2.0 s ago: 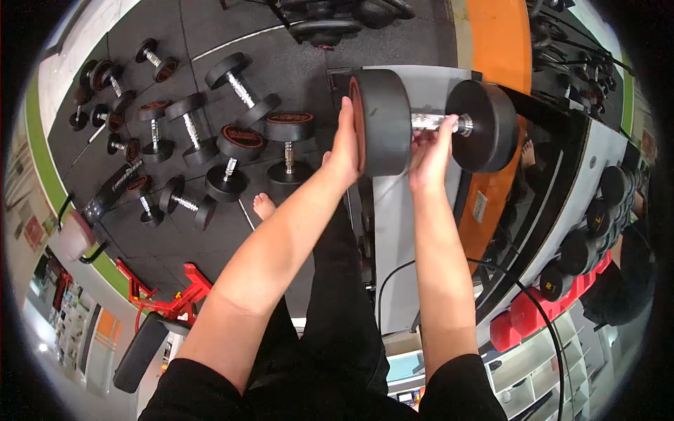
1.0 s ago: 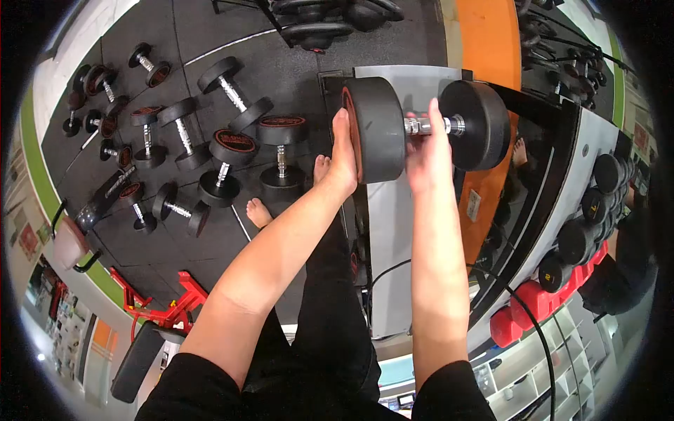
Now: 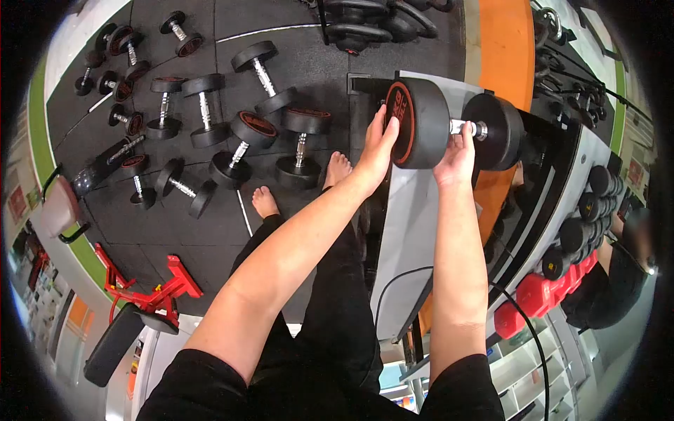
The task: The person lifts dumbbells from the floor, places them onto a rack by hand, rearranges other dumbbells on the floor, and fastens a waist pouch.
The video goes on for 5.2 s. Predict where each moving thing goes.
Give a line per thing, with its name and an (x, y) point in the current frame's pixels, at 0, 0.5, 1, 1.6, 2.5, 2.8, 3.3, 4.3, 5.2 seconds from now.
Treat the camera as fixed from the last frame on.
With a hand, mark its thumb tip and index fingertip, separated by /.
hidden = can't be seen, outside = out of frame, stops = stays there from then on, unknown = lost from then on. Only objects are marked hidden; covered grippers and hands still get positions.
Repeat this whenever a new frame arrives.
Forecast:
black 15 kg dumbbell: (185, 188) (185, 188) (185, 188) (185, 188) (182, 192) (184, 190) (182, 189) (184, 204) (181, 220)
left hand: (397, 119)/(382, 110) (243, 295)/(236, 271) (244, 330)/(231, 309) (219, 337)/(207, 323) (156, 275)/(155, 268) (171, 258)/(166, 251) (184, 258)/(178, 248) (180, 264)/(179, 255) (190, 273)/(191, 263)
right hand: (469, 123)/(455, 122) (330, 277)/(339, 267) (274, 323)/(287, 309) (263, 321)/(271, 316) (178, 214)/(181, 201) (179, 207)/(181, 203) (181, 208)/(184, 200) (167, 205)/(170, 201) (170, 218)/(172, 219)

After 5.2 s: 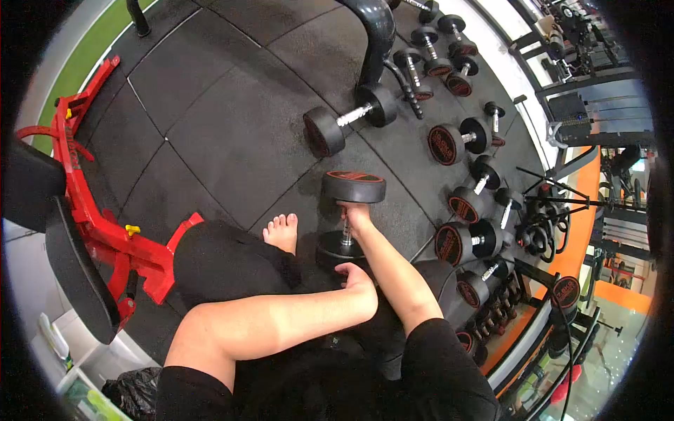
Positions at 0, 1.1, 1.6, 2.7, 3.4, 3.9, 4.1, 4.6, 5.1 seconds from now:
black 15 kg dumbbell: (349, 221) (349, 232) (354, 210) (375, 214) stops
left hand: (341, 308)/(347, 293) (362, 300)/(358, 297) (373, 301)/(367, 294) (368, 268)/(384, 243) (379, 270)/(376, 246) (378, 264)/(373, 243) (383, 249)/(366, 242) (386, 240)/(381, 238) (380, 236)/(372, 238)
right hand: (338, 200)/(340, 204) (346, 216)/(349, 207) (352, 191)/(355, 192) (470, 293)/(490, 288) (472, 292)/(491, 287) (472, 292)/(490, 286) (473, 295)/(489, 288) (481, 286)/(483, 291) (486, 277)/(485, 280)

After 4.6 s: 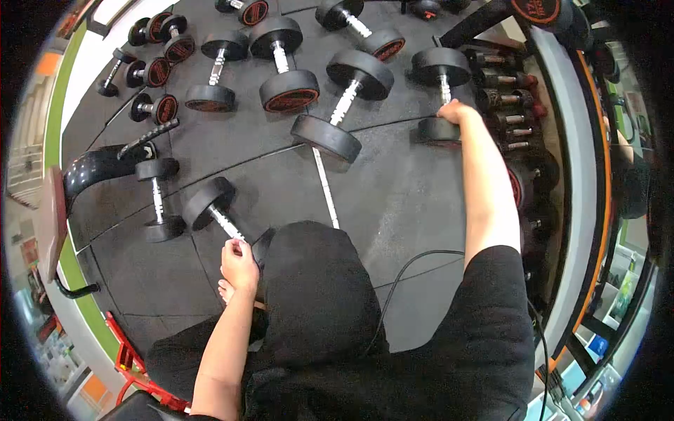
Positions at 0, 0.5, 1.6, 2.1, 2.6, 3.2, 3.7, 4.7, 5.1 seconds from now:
black 17.5 kg dumbbell: (444, 93) (447, 98) (437, 111) (404, 173) (364, 215) (363, 221) (367, 220) (364, 227) (364, 226)
right hand: (435, 114)/(452, 109) (434, 94)/(439, 97) (423, 104)/(432, 105) (395, 184)/(398, 164) (355, 219)/(351, 213) (343, 232)/(344, 229) (346, 227)/(349, 226) (341, 238)/(341, 236) (342, 236)/(339, 233)

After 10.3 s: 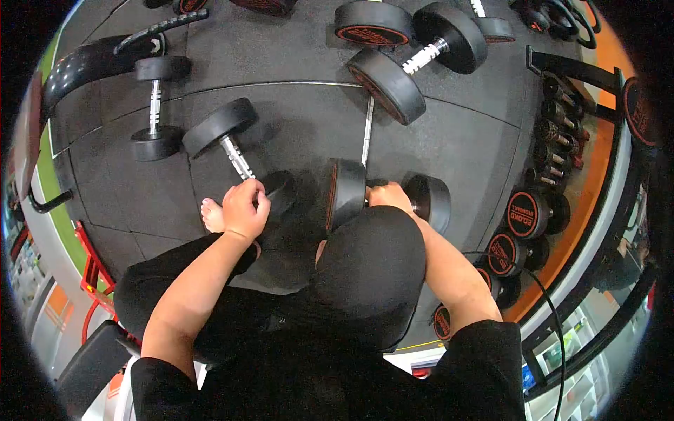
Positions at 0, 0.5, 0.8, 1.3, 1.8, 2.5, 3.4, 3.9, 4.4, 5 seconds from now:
left hand: (262, 194)/(259, 193) (261, 194)/(259, 193) (262, 194)/(260, 194) (261, 194)/(259, 194) (261, 194)/(259, 193) (261, 193)/(259, 192) (262, 194)/(259, 193) (263, 196)/(261, 195) (261, 193)/(261, 190) (327, 207)/(331, 190)
right hand: (369, 205)/(367, 194) (369, 205)/(369, 197) (369, 204)/(369, 196) (370, 205)/(371, 198) (367, 206)/(366, 194) (370, 204)/(372, 198) (368, 206)/(367, 195) (367, 207)/(369, 196) (365, 210)/(369, 197) (380, 219)/(389, 216)

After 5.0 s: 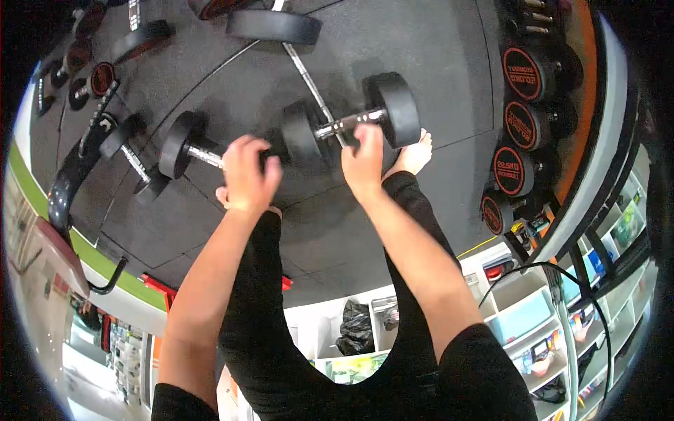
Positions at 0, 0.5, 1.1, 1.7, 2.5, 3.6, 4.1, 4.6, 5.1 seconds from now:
black 17.5 kg dumbbell: (351, 123) (354, 121) (371, 255) (507, 245) hidden hidden hidden hidden hidden
left hand: (273, 160)/(265, 145) (349, 135)/(342, 131) (371, 264)/(349, 248) (502, 259)/(491, 235) unknown
right hand: (344, 141)/(351, 133) (369, 95)/(360, 105) (380, 225)/(379, 235) (518, 218)/(514, 218) unknown

